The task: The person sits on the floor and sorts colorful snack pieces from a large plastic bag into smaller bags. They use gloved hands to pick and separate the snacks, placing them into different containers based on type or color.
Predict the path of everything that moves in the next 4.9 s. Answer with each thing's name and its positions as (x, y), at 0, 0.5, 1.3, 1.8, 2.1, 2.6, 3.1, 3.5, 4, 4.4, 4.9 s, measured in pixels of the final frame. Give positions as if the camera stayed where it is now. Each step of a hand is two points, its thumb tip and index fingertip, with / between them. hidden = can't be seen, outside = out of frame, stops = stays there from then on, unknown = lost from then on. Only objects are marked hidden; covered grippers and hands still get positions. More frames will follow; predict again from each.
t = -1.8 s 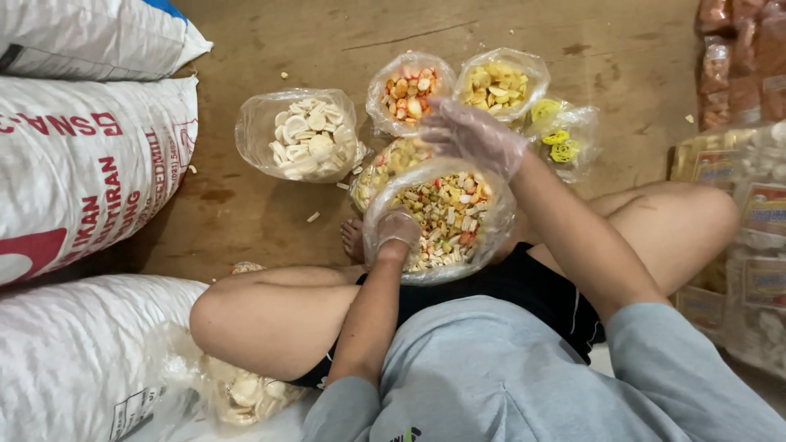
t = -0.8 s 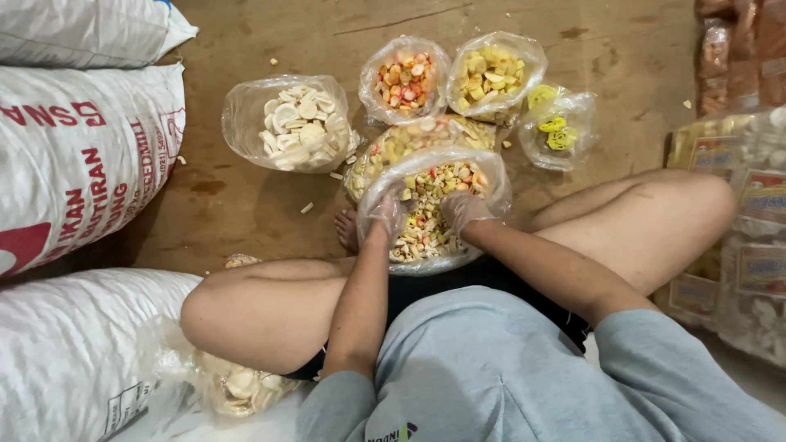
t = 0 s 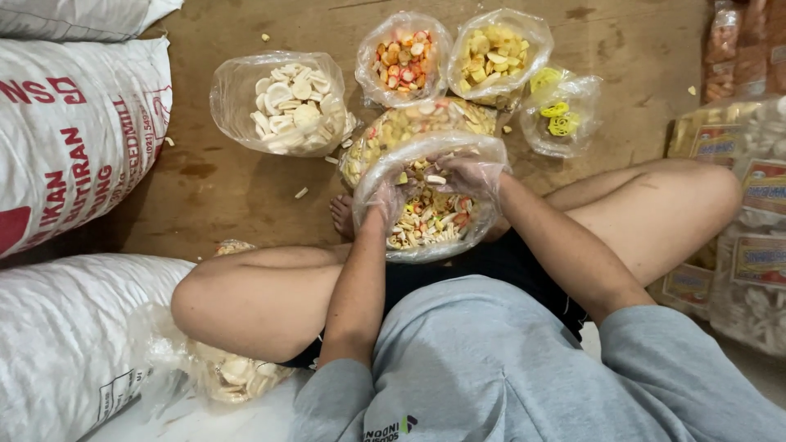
handful of yellow snack pieces: hidden hidden hidden hidden hidden (439, 180) (481, 92) (495, 36) hidden hidden hidden
left hand: (395, 169)/(398, 170) (397, 172)/(400, 174) (398, 201)/(398, 199) (410, 201)/(406, 200) (409, 198)/(408, 201) (423, 181)/(426, 188) (472, 109)/(467, 109) (507, 27)/(483, 32) (457, 171)/(456, 177) (405, 198)/(398, 186) (402, 187)/(391, 183)
right hand: (435, 161)/(427, 157) (436, 198)/(427, 178) (438, 169)/(446, 169) (428, 170)/(442, 174) (428, 178)/(435, 176) (453, 163)/(444, 160) (492, 76)/(480, 73) (521, 7)/(515, 18) (454, 121)/(455, 130) (425, 197)/(434, 195) (431, 180)/(433, 181)

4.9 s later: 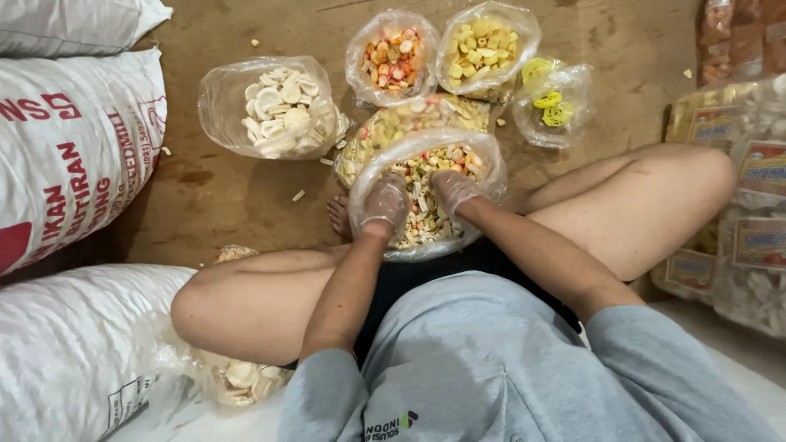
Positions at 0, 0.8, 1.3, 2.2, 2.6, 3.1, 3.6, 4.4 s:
left hand: (403, 189)/(392, 185) (410, 181)/(413, 180) (385, 156)/(388, 155) (412, 169)/(408, 166) (409, 181)/(406, 182) (407, 168)/(408, 178) (415, 176)/(416, 182) (402, 185)/(401, 188)
right hand: (431, 180)/(434, 181) (437, 168)/(437, 168) (415, 178)/(419, 174) (425, 169)/(435, 173) (428, 172)/(428, 172) (423, 173)/(426, 177) (431, 166)/(438, 167) (439, 135)/(426, 143)

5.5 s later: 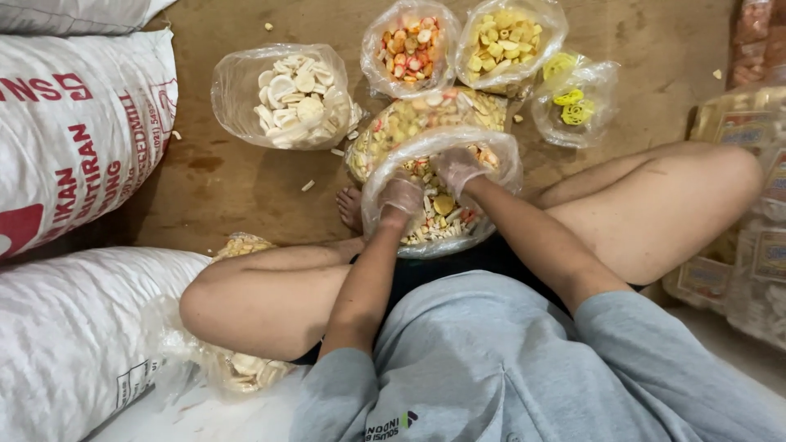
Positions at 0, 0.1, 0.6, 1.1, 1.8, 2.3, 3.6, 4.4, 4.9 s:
left hand: (414, 185)/(412, 188) (405, 185)/(409, 190) (405, 173)/(414, 178) (397, 157)/(406, 151) (409, 185)/(414, 186) (413, 191)/(410, 191) (405, 171)/(401, 172) (410, 200)/(406, 200) (411, 176)/(410, 176)
right hand: (430, 172)/(434, 178) (432, 160)/(429, 163) (435, 136)/(426, 140) (425, 147)/(425, 154) (416, 170)/(425, 171) (430, 170)/(432, 165) (420, 175)/(424, 169) (408, 177)/(416, 174) (415, 160)/(426, 166)

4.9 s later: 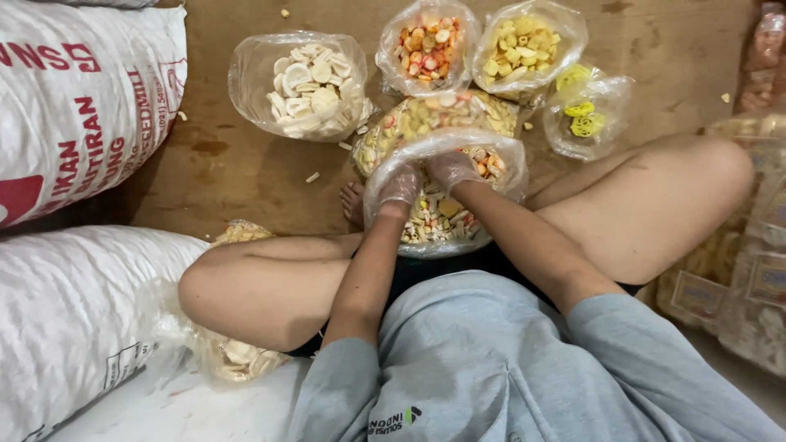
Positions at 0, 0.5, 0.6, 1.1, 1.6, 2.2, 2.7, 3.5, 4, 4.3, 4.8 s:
handful of yellow snack pieces: hidden (444, 174) (447, 168) (511, 130) (557, 55) hidden hidden hidden hidden hidden hidden
left hand: (417, 178)/(417, 178) (419, 165)/(417, 171) (419, 168)/(417, 174) (447, 196)/(440, 205) (538, 42)/(524, 53) outside/(524, 24) (460, 192)/(458, 197) (405, 194)/(400, 185) (398, 202)/(393, 193) (406, 203)/(400, 193) (424, 192)/(414, 185)
right hand: (424, 163)/(433, 170) (433, 173)/(432, 172) (432, 175)/(433, 173) (507, 107)/(497, 110) (553, 28)/(552, 35) (611, 18)/(558, 28) (465, 176)/(460, 181) (435, 142)/(438, 155) (417, 172)/(423, 174) (426, 168)/(427, 177) (429, 154)/(432, 161)

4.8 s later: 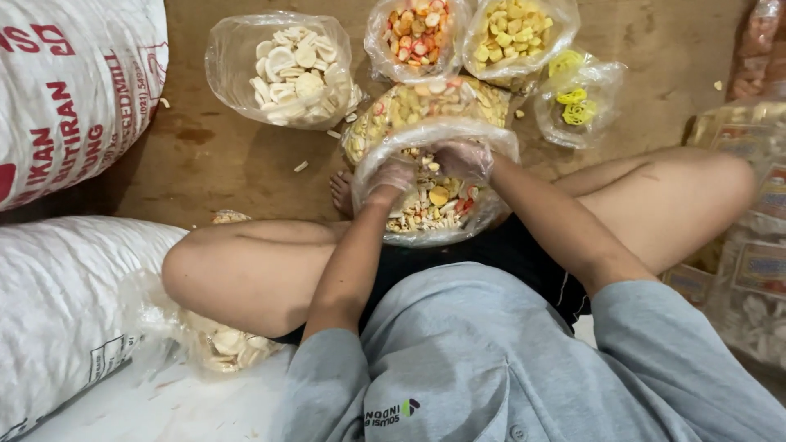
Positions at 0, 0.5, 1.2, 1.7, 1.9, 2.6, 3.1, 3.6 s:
round yellow cracker: (438, 196) (461, 172) (517, 113) (537, 21) stops
left hand: (417, 180)/(407, 173) (414, 183)/(410, 186) (485, 121)/(487, 137) (496, 19)/(491, 30) outside/(485, 20) (436, 181)/(431, 191) (409, 187)/(403, 176) (388, 164)/(395, 157)
right hand: (421, 138)/(424, 146) (423, 203)/(444, 195) (501, 107)/(504, 125) (555, 22)/(528, 35) (566, 9)/(540, 33) (431, 184)/(437, 189) (409, 169)/(413, 165) (423, 171)/(432, 176)

